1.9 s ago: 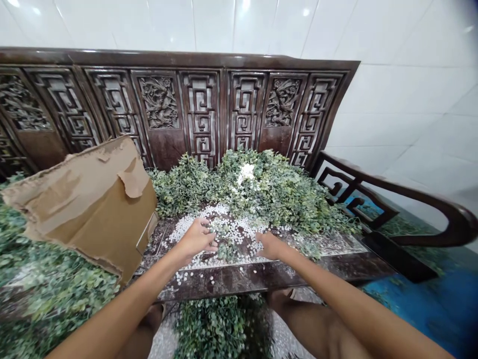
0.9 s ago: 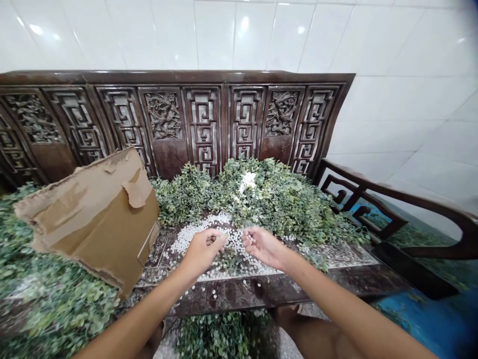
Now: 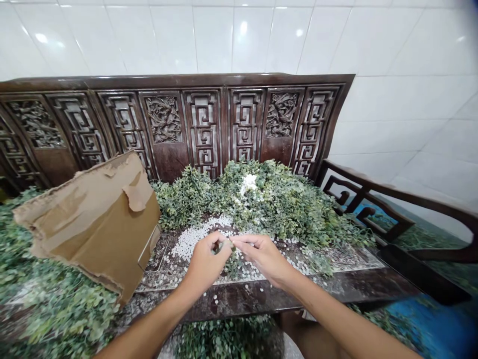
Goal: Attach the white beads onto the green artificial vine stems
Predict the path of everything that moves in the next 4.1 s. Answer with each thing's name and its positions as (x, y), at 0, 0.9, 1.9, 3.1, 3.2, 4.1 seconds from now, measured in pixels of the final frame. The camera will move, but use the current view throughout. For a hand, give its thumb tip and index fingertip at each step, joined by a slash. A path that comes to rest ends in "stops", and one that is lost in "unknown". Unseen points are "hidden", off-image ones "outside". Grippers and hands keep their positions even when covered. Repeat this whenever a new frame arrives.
left hand: (230, 244)/(228, 253) (230, 245)/(228, 254) (231, 244)/(231, 252) (228, 243)/(228, 250) (222, 235)/(220, 243) (241, 254)/(234, 248)
right hand: (235, 243)/(229, 243) (235, 244)/(233, 246) (236, 242)/(233, 245) (235, 239)/(230, 241) (244, 240)/(241, 238) (236, 245)/(236, 259)

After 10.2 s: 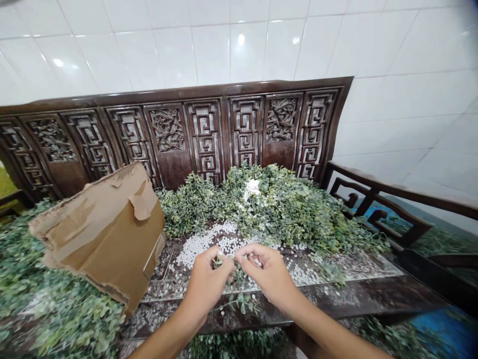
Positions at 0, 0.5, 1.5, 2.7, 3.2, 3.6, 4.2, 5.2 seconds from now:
green artificial vine sprig: (237, 285) (238, 286) (235, 275) (231, 266) (227, 264) (212, 255) (231, 276) outside
handful of small white beads: (255, 260) (255, 263) hidden hidden hidden hidden (258, 267) (264, 328)
left hand: (231, 262)/(230, 269) (232, 263)/(231, 271) (236, 255)/(232, 252) (235, 254)/(230, 249) (229, 247)/(226, 242) (223, 245)/(220, 241) (239, 269)/(237, 271) outside
right hand: (239, 257)/(235, 262) (240, 261)/(235, 265) (238, 252)/(233, 253) (245, 245)/(246, 259) (239, 258)/(246, 276) (233, 269)/(249, 281) (249, 257)/(250, 253) outside

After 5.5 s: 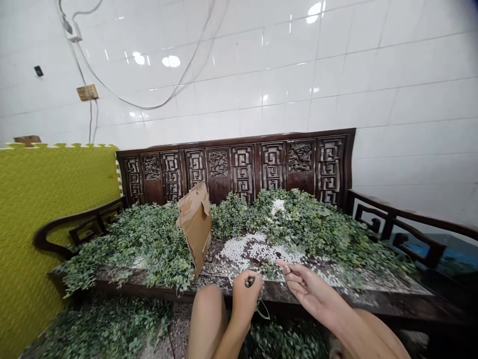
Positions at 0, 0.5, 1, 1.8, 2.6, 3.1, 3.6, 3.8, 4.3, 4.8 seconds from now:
green artificial vine sprig: (256, 296) (253, 250) (264, 247) (265, 251) (262, 253) stops
handful of small white beads: (291, 275) (278, 248) hidden hidden hidden hidden hidden hidden hidden hidden
left hand: (262, 275)/(264, 285) (257, 239)/(258, 246) (264, 235)/(265, 238) (263, 243)/(264, 246) stops
right hand: (286, 267)/(284, 257) (270, 239)/(272, 236) (267, 233)/(266, 235) (268, 242)/(266, 245) (265, 242)/(264, 246) stops

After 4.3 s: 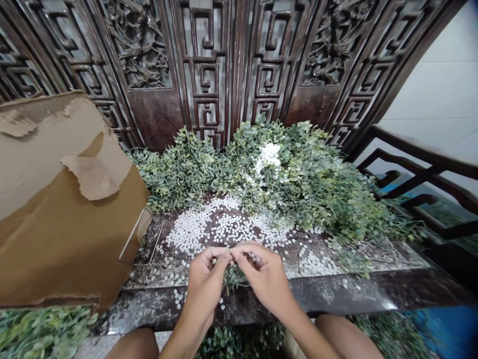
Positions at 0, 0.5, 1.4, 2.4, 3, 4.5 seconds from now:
green artificial vine sprig: (232, 271) (232, 271) (231, 274) (253, 327) hidden hidden
green artificial vine sprig: hidden hidden hidden (246, 262) (251, 262) (259, 261)
handful of small white beads: hidden hidden hidden (275, 247) hidden (286, 245)
left hand: (229, 251)/(232, 256) (231, 248)/(234, 248) (228, 254)/(220, 240) (273, 358)/(286, 331) (242, 262)/(251, 261) (254, 262)/(261, 253)
right hand: (237, 253)/(231, 259) (237, 247)/(230, 249) (236, 253)/(230, 261) (273, 235)/(277, 227) (282, 221)/(275, 231) (278, 229)/(280, 226)

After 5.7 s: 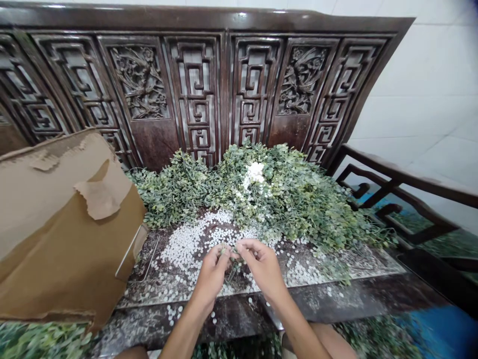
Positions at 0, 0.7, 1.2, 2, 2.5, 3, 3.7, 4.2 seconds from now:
left hand: (232, 248)/(235, 252) (231, 250)/(235, 260) (231, 251)/(236, 259) (230, 254)/(232, 267) (226, 258)/(229, 270) (229, 256)/(230, 270) (230, 252)/(227, 262) (232, 252)/(231, 253)
right hand: (238, 246)/(235, 246) (237, 245)/(233, 244) (235, 250)/(228, 247) (234, 251)/(227, 249) (232, 251)/(225, 251) (234, 252)/(226, 253) (247, 245)/(242, 240) (245, 239)/(248, 257)

